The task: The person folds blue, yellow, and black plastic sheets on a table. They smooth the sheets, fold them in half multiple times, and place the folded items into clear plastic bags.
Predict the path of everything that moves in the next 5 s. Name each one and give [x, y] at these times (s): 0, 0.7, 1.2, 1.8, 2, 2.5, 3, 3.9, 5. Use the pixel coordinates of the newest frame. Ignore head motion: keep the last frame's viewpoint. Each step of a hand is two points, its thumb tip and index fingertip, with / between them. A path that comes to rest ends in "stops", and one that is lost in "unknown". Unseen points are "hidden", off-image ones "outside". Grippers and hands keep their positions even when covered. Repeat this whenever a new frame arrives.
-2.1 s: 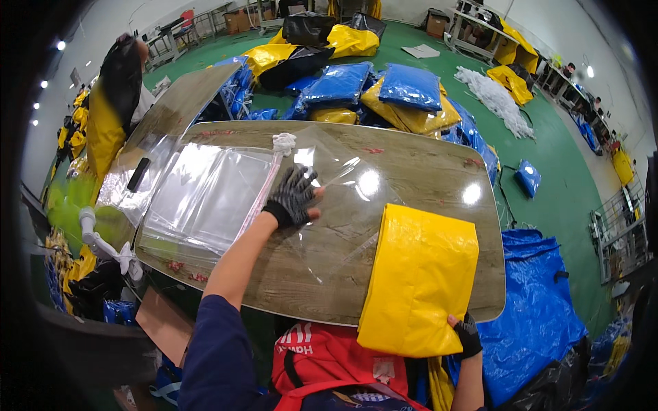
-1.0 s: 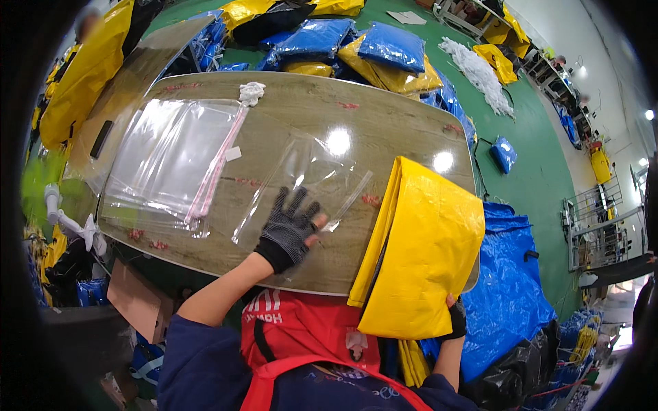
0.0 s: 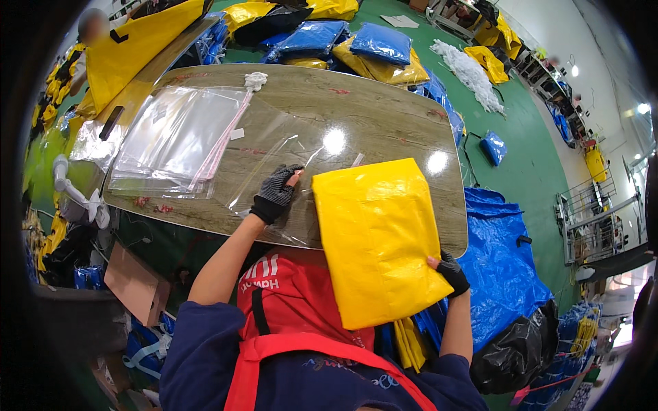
folded yellow plastic sheet: [378, 241] [296, 257] [312, 258] [299, 256] [297, 253] [332, 270] [330, 272] [320, 267] [388, 203]
clear plastic bag: [296, 180] [304, 151] [342, 150] [326, 158] [319, 167] [345, 191] [335, 216] [327, 234] [385, 198]
left hand: [295, 177]/[300, 173] [289, 219]/[287, 188] [299, 217]/[298, 185] [260, 198]/[266, 189] [248, 221]/[254, 215] [286, 243]/[286, 236] [289, 267]/[291, 257] [291, 210]/[299, 209] [371, 232]/[385, 174]
right hand: [429, 259]/[423, 248] [360, 188]/[361, 197] [370, 223]/[371, 227] [353, 218]/[360, 200] [348, 262]/[356, 244] [388, 229]/[383, 223] [382, 266]/[378, 260] [364, 257]/[365, 236] [404, 254]/[427, 236]

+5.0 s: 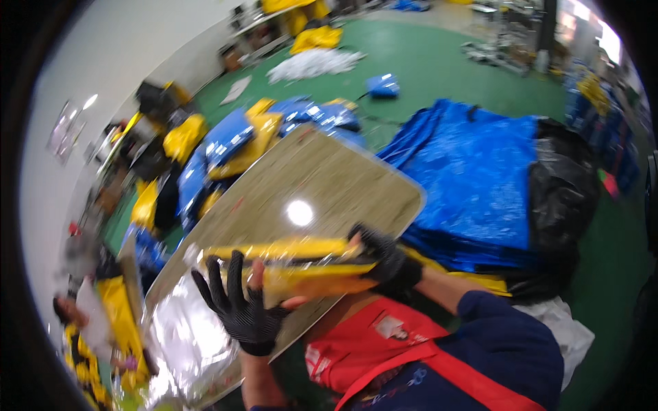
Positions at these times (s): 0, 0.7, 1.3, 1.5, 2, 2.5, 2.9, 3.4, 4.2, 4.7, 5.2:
folded yellow plastic sheet: [293, 267] [244, 202] [293, 283] [274, 290] [284, 288] [330, 300] [335, 308] [326, 306] [314, 317] [313, 320] [308, 315]
clear plastic bag: [288, 267] [238, 200] [291, 280] [273, 288] [281, 283] [323, 295] [327, 300] [320, 299] [307, 310] stops
left hand: [301, 297]/[261, 265] [360, 292]/[330, 255] [248, 360]/[202, 308] [174, 359]/[183, 315] [169, 302]/[177, 298] [253, 287]/[261, 282] [242, 281]/[253, 280] [231, 282]/[239, 278] [207, 308]/[218, 305] [198, 317]/[210, 313] [199, 318]/[211, 314]
right hand: [345, 277]/[342, 249] [364, 177]/[368, 164] [327, 195]/[315, 210] [297, 197]/[291, 203] [256, 193]/[266, 190] [284, 210]/[295, 209] [275, 259]/[280, 255] [231, 276]/[231, 273] [274, 206]/[279, 203] [274, 226]/[268, 217] [265, 211]/[279, 212]

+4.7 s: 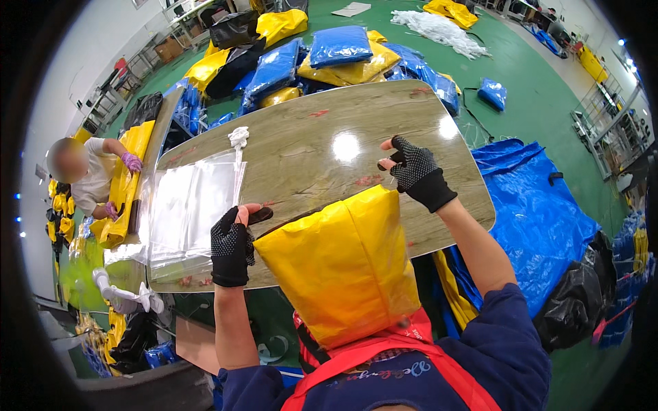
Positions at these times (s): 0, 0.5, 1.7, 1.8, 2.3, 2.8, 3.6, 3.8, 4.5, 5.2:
folded yellow plastic sheet: [341, 265] [341, 258] [371, 269] [372, 270] [378, 282] [295, 31] hidden hidden hidden hidden
clear plastic bag: [339, 257] [341, 254] [371, 269] [372, 270] [378, 282] [295, 31] hidden hidden hidden hidden
blue and black plastic sheet: [542, 221] [542, 221] [542, 221] [542, 221] [542, 221] [542, 221] [535, 235] [533, 236] [586, 216] [232, 317]
left hand: [243, 206]/[257, 208] [242, 207]/[257, 209] [278, 217]/[287, 207] [338, 203]/[335, 181] [360, 260]/[349, 231] [215, 94]/[218, 89] [292, 249]/[299, 251] [301, 240]/[304, 244] [366, 168]/[348, 127] [231, 287]/[230, 275]
right hand: [383, 163]/[381, 150] [392, 145]/[395, 153] [439, 228]/[432, 222] [439, 233]/[427, 221] [411, 243]/[418, 220] [444, 230]/[453, 223] [461, 217]/[460, 219] [503, 207]/[502, 212] [395, 250]/[386, 229] [266, 273]/[259, 267]

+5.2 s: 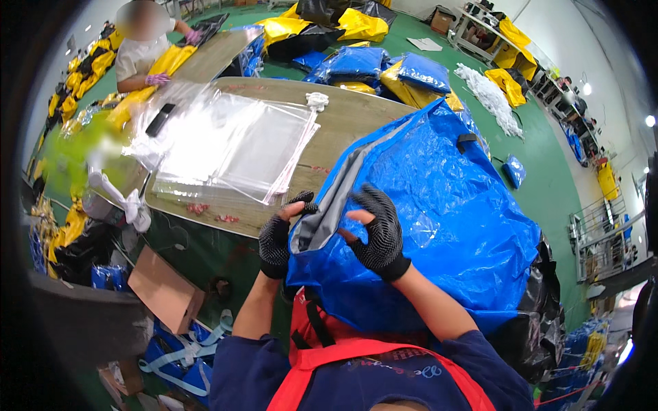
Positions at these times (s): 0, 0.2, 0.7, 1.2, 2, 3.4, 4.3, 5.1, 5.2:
blue and black plastic sheet: [437, 231] [394, 217] [375, 199] [398, 156] [568, 212] [424, 125] [381, 195] [452, 171] [475, 160]
left hand: [297, 229]/[302, 215] [284, 216]/[289, 213] [274, 202]/[274, 207] [213, 212]/[217, 225] [259, 125]/[258, 125] [390, 196]/[395, 170] [308, 228]/[301, 201] [406, 192]/[405, 164] [424, 198]/[426, 169]
right hand: [343, 228]/[347, 218] [334, 230]/[334, 209] [344, 199]/[355, 194] [364, 203]/[364, 176] [492, 223]/[508, 205] [441, 108]/[439, 100] [442, 263]/[435, 248] [443, 270]/[437, 254] [442, 246]/[437, 229]

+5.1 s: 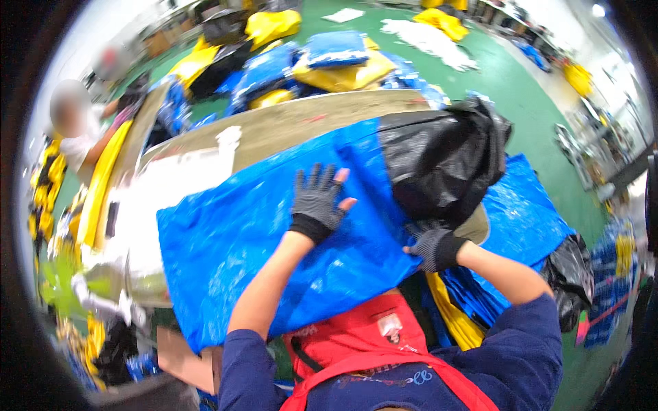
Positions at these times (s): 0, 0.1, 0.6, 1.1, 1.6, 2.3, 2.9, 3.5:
blue and black plastic sheet: [329, 216] [333, 208] [357, 190] [395, 184] [374, 205] [383, 206] [375, 200] [356, 218]
left hand: [346, 203]/[333, 173] [370, 201]/[360, 167] [367, 213]/[358, 177] [360, 225]/[359, 186] [357, 219]/[356, 188] [401, 155]/[394, 152] [393, 150]/[385, 149] [400, 224]/[403, 188]
right hand: [419, 269]/[409, 252] [406, 249]/[397, 228] [481, 110]/[479, 102] [485, 148]/[479, 122] [491, 176]/[488, 172] [474, 152]/[471, 158] [493, 151]/[493, 146] [430, 217]/[420, 191]

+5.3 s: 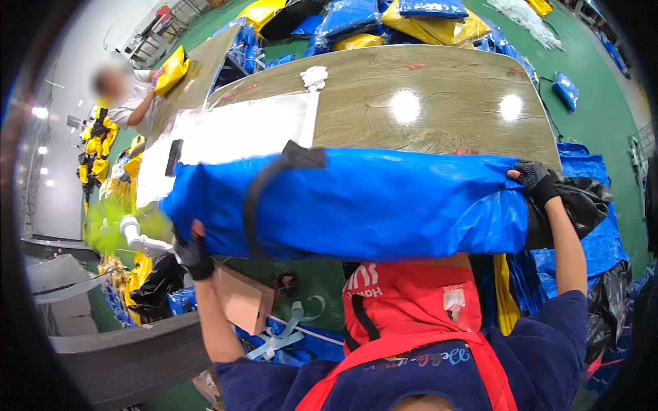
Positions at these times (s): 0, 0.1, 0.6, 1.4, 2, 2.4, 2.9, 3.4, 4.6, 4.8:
blue and black plastic sheet: [380, 203] [396, 215] [436, 206] [451, 202] [377, 211] [363, 215] [365, 207] [415, 199] [434, 251] [487, 183]
left hand: [201, 223]/[203, 213] [219, 221]/[213, 224] [438, 214]/[434, 175] [504, 214]/[506, 182] [442, 301]/[450, 286] [380, 212]/[364, 178] [242, 220]/[226, 219] [375, 182]/[373, 158] [467, 216]/[475, 186] [407, 199]/[419, 173]
right hand: [506, 176]/[514, 175] [495, 173]/[504, 174] [504, 177]/[519, 167] [569, 222]/[575, 221] [446, 232]/[437, 218] [420, 263]/[414, 225] [345, 230]/[348, 191] [349, 213]/[352, 181] [491, 262]/[491, 247] [512, 222]/[514, 204]

